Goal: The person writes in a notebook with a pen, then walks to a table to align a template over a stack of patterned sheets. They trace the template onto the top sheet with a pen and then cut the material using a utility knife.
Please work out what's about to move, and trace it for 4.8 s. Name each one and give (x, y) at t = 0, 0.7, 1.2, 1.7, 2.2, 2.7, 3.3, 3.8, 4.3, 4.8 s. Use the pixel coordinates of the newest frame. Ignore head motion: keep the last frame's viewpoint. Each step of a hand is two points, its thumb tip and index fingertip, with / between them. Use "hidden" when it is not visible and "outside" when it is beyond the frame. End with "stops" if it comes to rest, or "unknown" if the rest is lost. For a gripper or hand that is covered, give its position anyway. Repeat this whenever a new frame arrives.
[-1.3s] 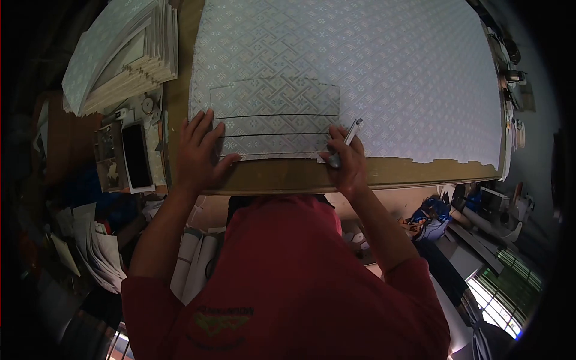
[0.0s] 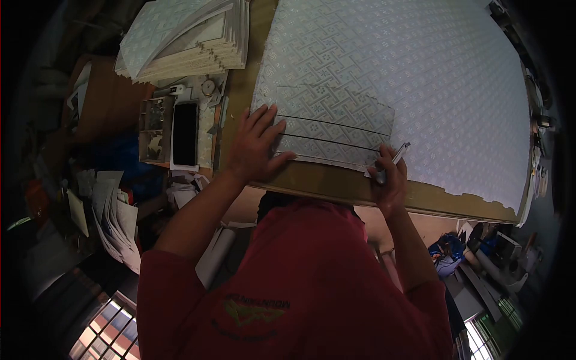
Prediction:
clear template with two black lines: (333, 127) (332, 125) (332, 125) (334, 126) (334, 126) (334, 126) (332, 124) (334, 125) (344, 127) (345, 129)
silver utility knife: (393, 160) (394, 160) (394, 160) (394, 160) (395, 160) (395, 159) (396, 159) (395, 159) (394, 156) (408, 183)
right hand: (372, 167)/(381, 157) (372, 167)/(380, 159) (372, 167)/(381, 159) (371, 169)/(381, 160) (371, 168)/(380, 159) (371, 167)/(381, 159) (371, 167)/(381, 158) (372, 168)/(382, 157) (377, 172)/(385, 162) (401, 191)/(402, 182)

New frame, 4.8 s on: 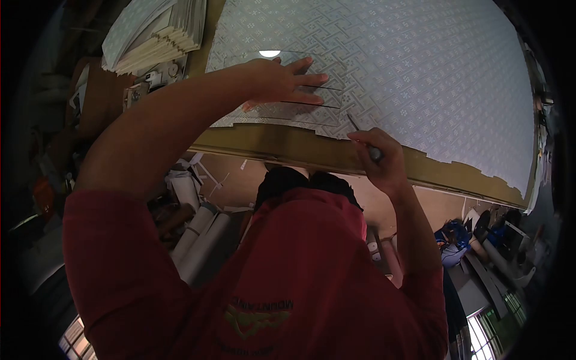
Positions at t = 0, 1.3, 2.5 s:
silver utility knife: (363, 137) (329, 129) (343, 152)
left hand: (248, 102)/(320, 100) (259, 97)/(318, 100) (247, 99)/(319, 104)
right hand: (355, 147)/(354, 135) (323, 133)/(319, 126) (332, 156)/(332, 146)

